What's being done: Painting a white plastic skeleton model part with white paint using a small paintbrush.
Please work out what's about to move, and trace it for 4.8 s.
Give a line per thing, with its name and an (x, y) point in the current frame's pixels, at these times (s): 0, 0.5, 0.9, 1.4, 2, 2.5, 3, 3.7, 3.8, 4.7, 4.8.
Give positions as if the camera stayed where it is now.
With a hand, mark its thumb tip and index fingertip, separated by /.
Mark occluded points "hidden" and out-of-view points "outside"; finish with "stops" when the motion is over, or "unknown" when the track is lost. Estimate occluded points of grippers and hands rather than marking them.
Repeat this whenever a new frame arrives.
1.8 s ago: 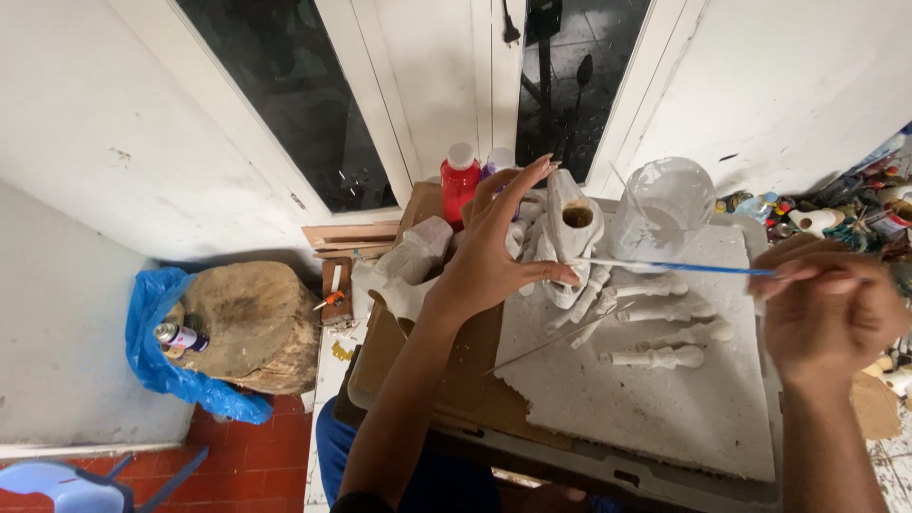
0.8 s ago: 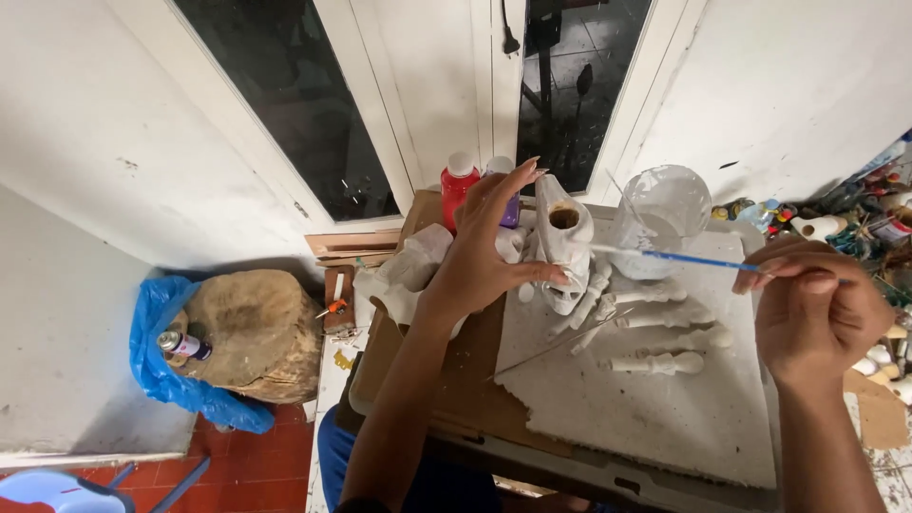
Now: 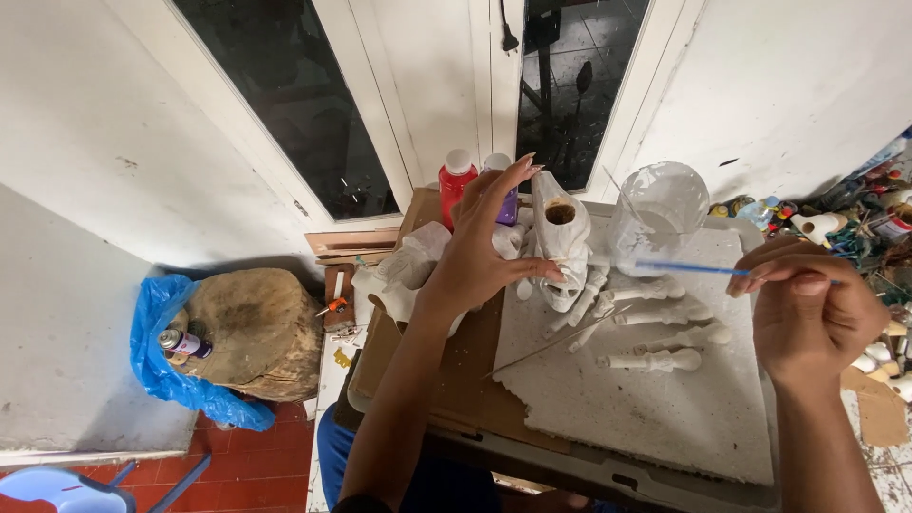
small blue-handled paintbrush: (665, 265) (668, 272) (721, 204) (697, 208) (688, 217) (723, 209) (725, 205) (676, 217) (670, 229) (680, 228) (673, 217)
right hand: (801, 275)/(767, 279) (819, 277)/(781, 279) (811, 201)/(781, 214) (735, 191)/(721, 198) (725, 201)/(710, 206) (818, 196)/(786, 206) (860, 207)/(817, 223) (770, 227)/(738, 226) (763, 224)/(731, 236) (769, 220)/(734, 228) (761, 218)/(729, 223)

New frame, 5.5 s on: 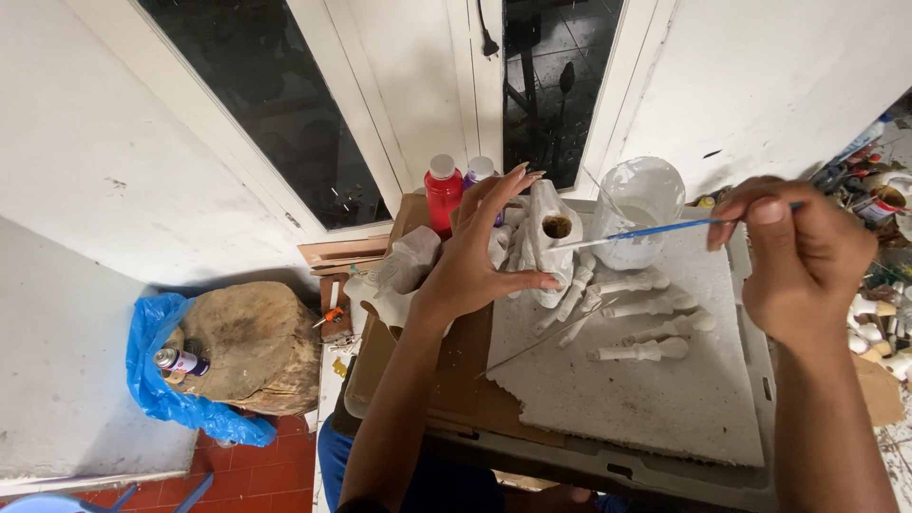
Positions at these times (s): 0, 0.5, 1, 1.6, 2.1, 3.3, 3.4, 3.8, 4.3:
small blue-handled paintbrush: (658, 229) (643, 215) (615, 212) (560, 208) (559, 200) (602, 207) (588, 203) (599, 212) (591, 188)
right hand: (759, 195)/(729, 218) (725, 201)/(696, 216) (665, 176)/(649, 203) (579, 185)/(577, 193) (587, 189)/(589, 210) (634, 189)/(627, 200) (634, 193)/(630, 210) (655, 196)/(637, 208) (632, 149)/(624, 166)

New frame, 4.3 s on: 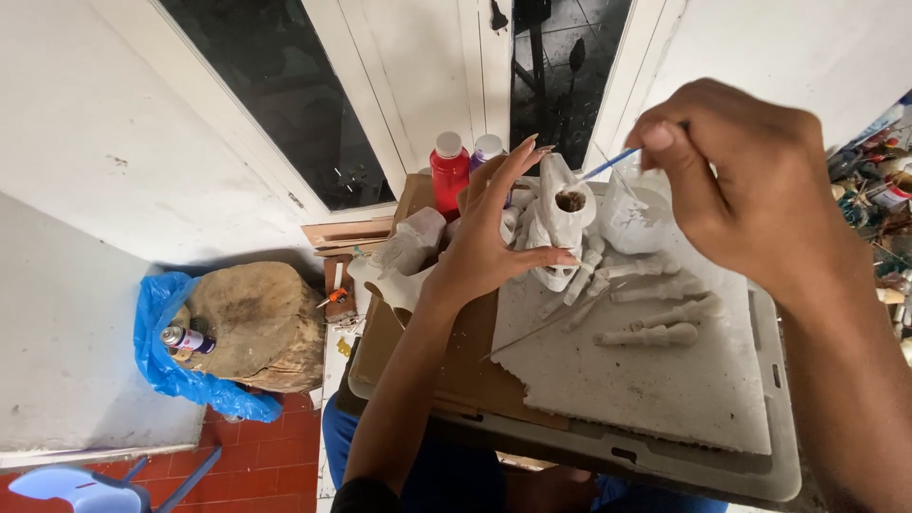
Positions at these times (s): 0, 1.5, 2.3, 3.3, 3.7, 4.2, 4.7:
small blue-handled paintbrush: (607, 165) (620, 192) (642, 194) (702, 180) (699, 188) (707, 172) (736, 175)
white skeleton model part with round hole: (564, 211) (565, 216) (563, 217) (559, 203) (552, 198) (551, 198) (557, 208)
left hand: (571, 265)/(529, 144) (569, 268)/(530, 144) (569, 268)/(526, 144) (565, 251)/(520, 145) (559, 241)/(508, 137) (556, 240)/(508, 140) (563, 257)/(522, 143)
right hand: (653, 122)/(642, 141) (669, 165)/(652, 184) (715, 171)/(691, 192) (731, 146)/(723, 168) (720, 157)/(709, 175) (769, 130)/(739, 150) (800, 127)/(766, 149)

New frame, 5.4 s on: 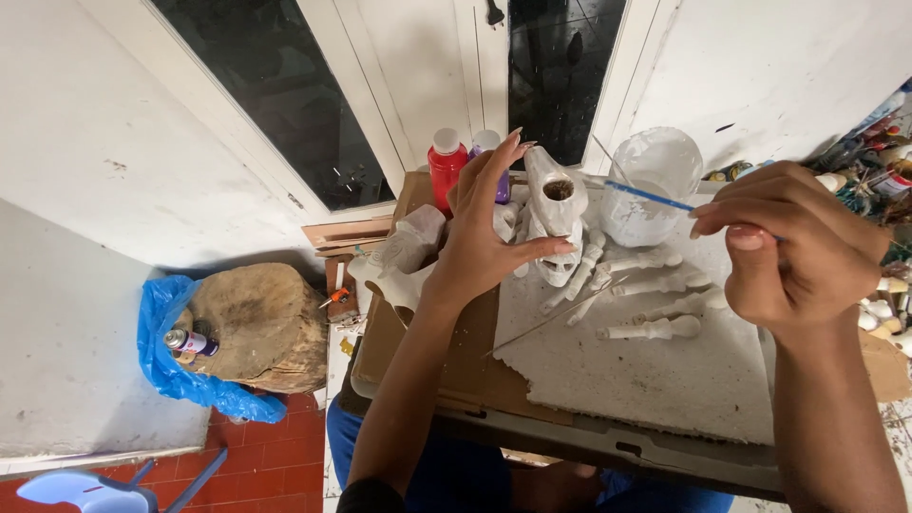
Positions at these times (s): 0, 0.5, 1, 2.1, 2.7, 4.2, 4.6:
small blue-handled paintbrush: (658, 198) (658, 202) (664, 204) (670, 209) (668, 212) (635, 232) (626, 219)
right hand: (734, 227)/(713, 217) (732, 216)/(712, 212) (756, 214)/(724, 214) (751, 215)/(730, 215) (749, 217)/(722, 218) (669, 236)/(659, 239) (669, 223)/(652, 221)

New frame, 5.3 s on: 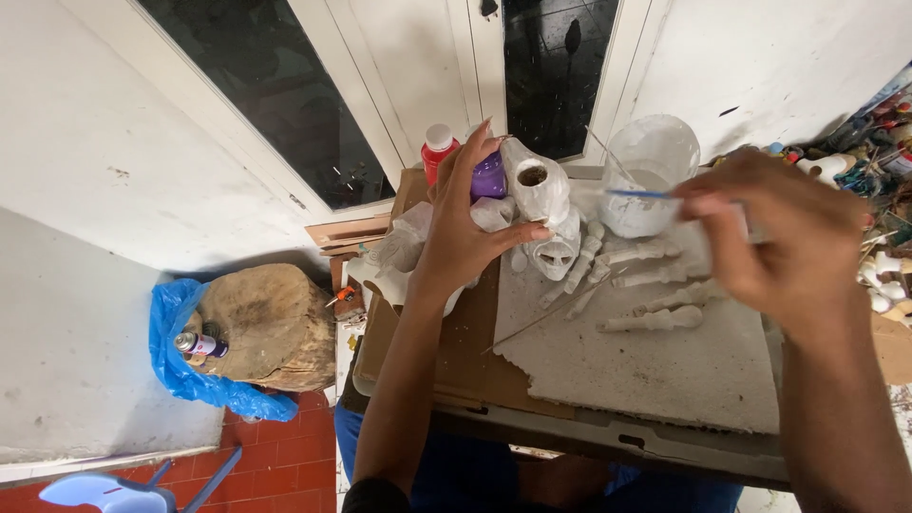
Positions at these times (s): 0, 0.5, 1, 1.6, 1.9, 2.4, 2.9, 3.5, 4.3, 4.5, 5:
small blue-handled paintbrush: (650, 195) (695, 154) (695, 155) (702, 150) (697, 151) (726, 159) (651, 186) (639, 199) (640, 206) (655, 179) (647, 189)
white skeleton model part with round hole: (537, 185) (546, 205) (539, 204) (536, 202) (534, 202) (530, 197) (526, 187) (528, 189) stops
left hand: (547, 233)/(487, 128) (545, 251)/(510, 139) (531, 248)/(508, 142) (526, 247)/(499, 140) (525, 244)/(498, 140) (522, 235)/(494, 136) (522, 224)/(484, 129) (525, 227)/(486, 128) (529, 231)/(487, 128) stops
right hand: (708, 186)/(690, 202) (738, 118)/(727, 130) (736, 114)/(729, 143) (760, 101)/(742, 130) (746, 108)/(733, 136) (859, 119)/(819, 138) (716, 162)/(689, 179) (726, 190)/(693, 186) (711, 189)/(686, 200) (717, 168)/(697, 183) (701, 178)/(682, 189)

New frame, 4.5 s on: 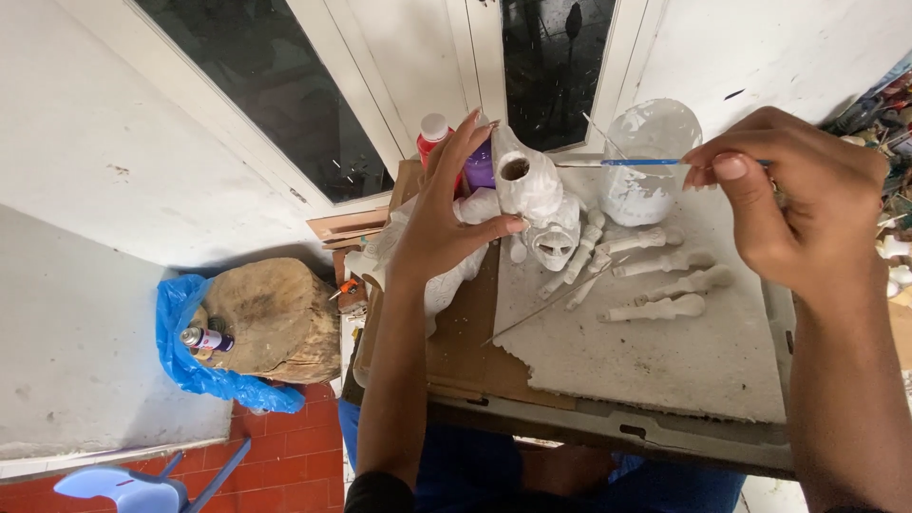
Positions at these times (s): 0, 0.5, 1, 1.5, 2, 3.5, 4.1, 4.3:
small blue-handled paintbrush: (650, 162) (642, 173) (632, 169) (631, 199) (622, 195) (628, 196) (616, 181) (619, 174)
white skeleton model part with round hole: (526, 178) (525, 182) (524, 189) (520, 196) (517, 188) (512, 182) (510, 184) (502, 174)
left hand: (523, 221)/(478, 115) (523, 224)/(477, 115) (522, 238)/(492, 130) (509, 250)/(490, 136) (514, 236)/(482, 125) (515, 226)/(469, 115) (512, 227)/(472, 116) (508, 212)/(462, 113)
right hand: (714, 149)/(693, 165) (698, 161)/(678, 173) (688, 155)/(670, 168) (680, 175)/(665, 199) (684, 172)/(663, 184) (684, 170)/(664, 185) (668, 168)/(651, 184) (678, 166)/(660, 175)

